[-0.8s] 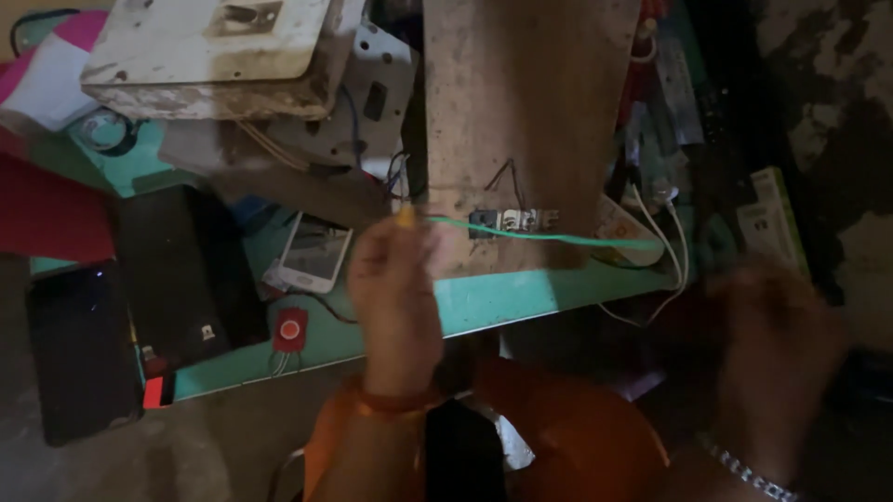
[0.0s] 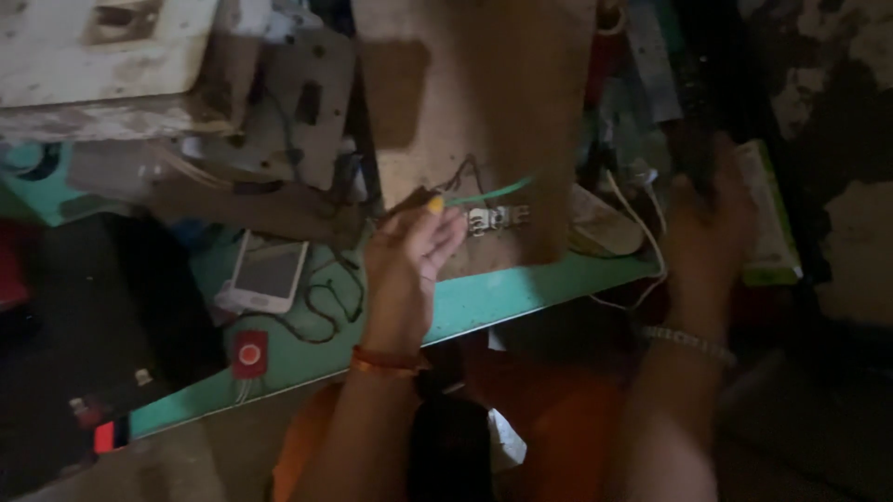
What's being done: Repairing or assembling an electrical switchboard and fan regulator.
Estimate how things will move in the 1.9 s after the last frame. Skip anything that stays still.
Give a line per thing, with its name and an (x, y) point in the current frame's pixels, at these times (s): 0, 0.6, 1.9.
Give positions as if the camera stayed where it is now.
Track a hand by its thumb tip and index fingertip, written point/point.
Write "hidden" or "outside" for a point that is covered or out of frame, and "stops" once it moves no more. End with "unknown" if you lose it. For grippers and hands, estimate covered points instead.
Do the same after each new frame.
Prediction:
green wire: (488, 194) (472, 181) (460, 177)
yellow screwdriver: hidden (578, 250) (535, 283)
left hand: (432, 212)/(439, 210) (423, 212)/(429, 211) (404, 205)/(416, 206)
right hand: (688, 182)/(715, 145) (572, 259)/(581, 237) (546, 297)/(549, 280)

